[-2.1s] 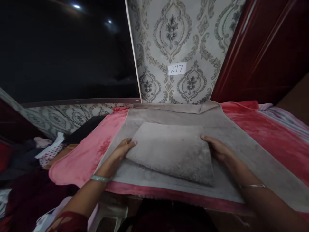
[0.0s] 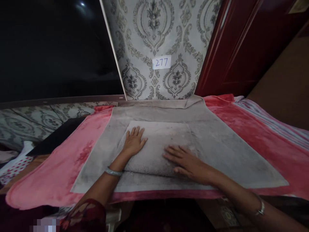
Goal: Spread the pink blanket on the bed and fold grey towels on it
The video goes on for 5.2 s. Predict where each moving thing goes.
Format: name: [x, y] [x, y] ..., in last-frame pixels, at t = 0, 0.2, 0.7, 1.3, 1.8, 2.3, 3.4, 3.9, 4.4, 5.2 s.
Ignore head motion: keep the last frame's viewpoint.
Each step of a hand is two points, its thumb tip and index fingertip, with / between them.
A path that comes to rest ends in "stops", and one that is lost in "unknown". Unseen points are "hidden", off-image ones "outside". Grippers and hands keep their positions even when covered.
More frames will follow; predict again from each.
folded grey towel: [159, 146] [159, 146] [159, 146] [159, 146] [159, 146] [158, 147] [172, 137] [182, 146] [183, 146] [183, 152]
right hand: [172, 170]/[163, 154] [170, 163]/[162, 150] [175, 126]/[173, 123] [172, 179]/[163, 162] [196, 151]/[193, 138] [187, 143]/[190, 131] [206, 128]/[204, 123] [213, 144]/[210, 140] [214, 145]/[210, 141] [218, 158]/[210, 152]

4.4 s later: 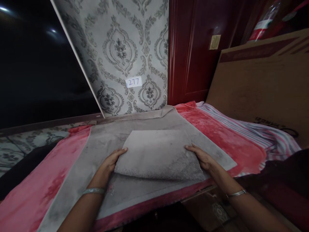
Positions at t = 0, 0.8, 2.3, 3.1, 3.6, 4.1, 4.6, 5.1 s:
folded grey towel: [157, 153] [156, 159] [158, 166] [159, 160] stops
left hand: [129, 149]/[129, 150] [122, 159]/[118, 153] [136, 166]/[131, 158] [138, 152]/[133, 142] [137, 154]/[131, 144] [136, 156]/[132, 145] stops
right hand: [184, 147]/[182, 144] [186, 158]/[182, 154] [161, 137]/[163, 137] [171, 143]/[167, 140] [173, 147]/[169, 141] stops

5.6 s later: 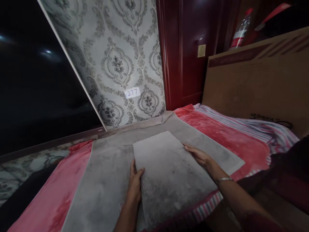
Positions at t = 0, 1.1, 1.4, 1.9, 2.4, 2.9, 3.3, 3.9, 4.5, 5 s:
folded grey towel: [165, 173] [160, 168] [208, 152] outside outside outside outside outside hidden hidden
left hand: [142, 167]/[135, 158] [145, 156]/[137, 147] [193, 130]/[183, 118] outside outside outside outside [209, 156]/[215, 149] [127, 173]/[125, 163] [110, 185]/[105, 175]
right hand: [183, 149]/[179, 146] [182, 147]/[173, 134] [262, 134]/[244, 119] unknown

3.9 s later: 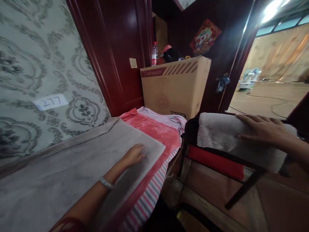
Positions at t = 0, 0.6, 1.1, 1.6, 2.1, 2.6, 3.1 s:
left hand: [143, 156]/[147, 148] [42, 227]/[40, 212] outside outside outside [74, 179]/[70, 174] [74, 180]/[70, 174]
right hand: [236, 132]/[235, 115] [142, 154]/[138, 144] [126, 155]/[126, 148] unknown

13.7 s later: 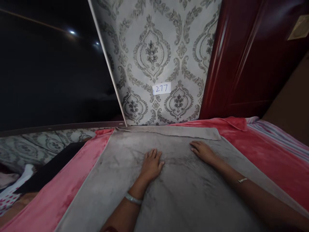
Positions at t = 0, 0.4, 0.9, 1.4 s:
large grey towel with pink emblem: [171, 177] [170, 169] stops
right hand: [192, 149]/[188, 145] [190, 129]/[188, 122] [200, 127]/[200, 122] [196, 132]/[197, 126]

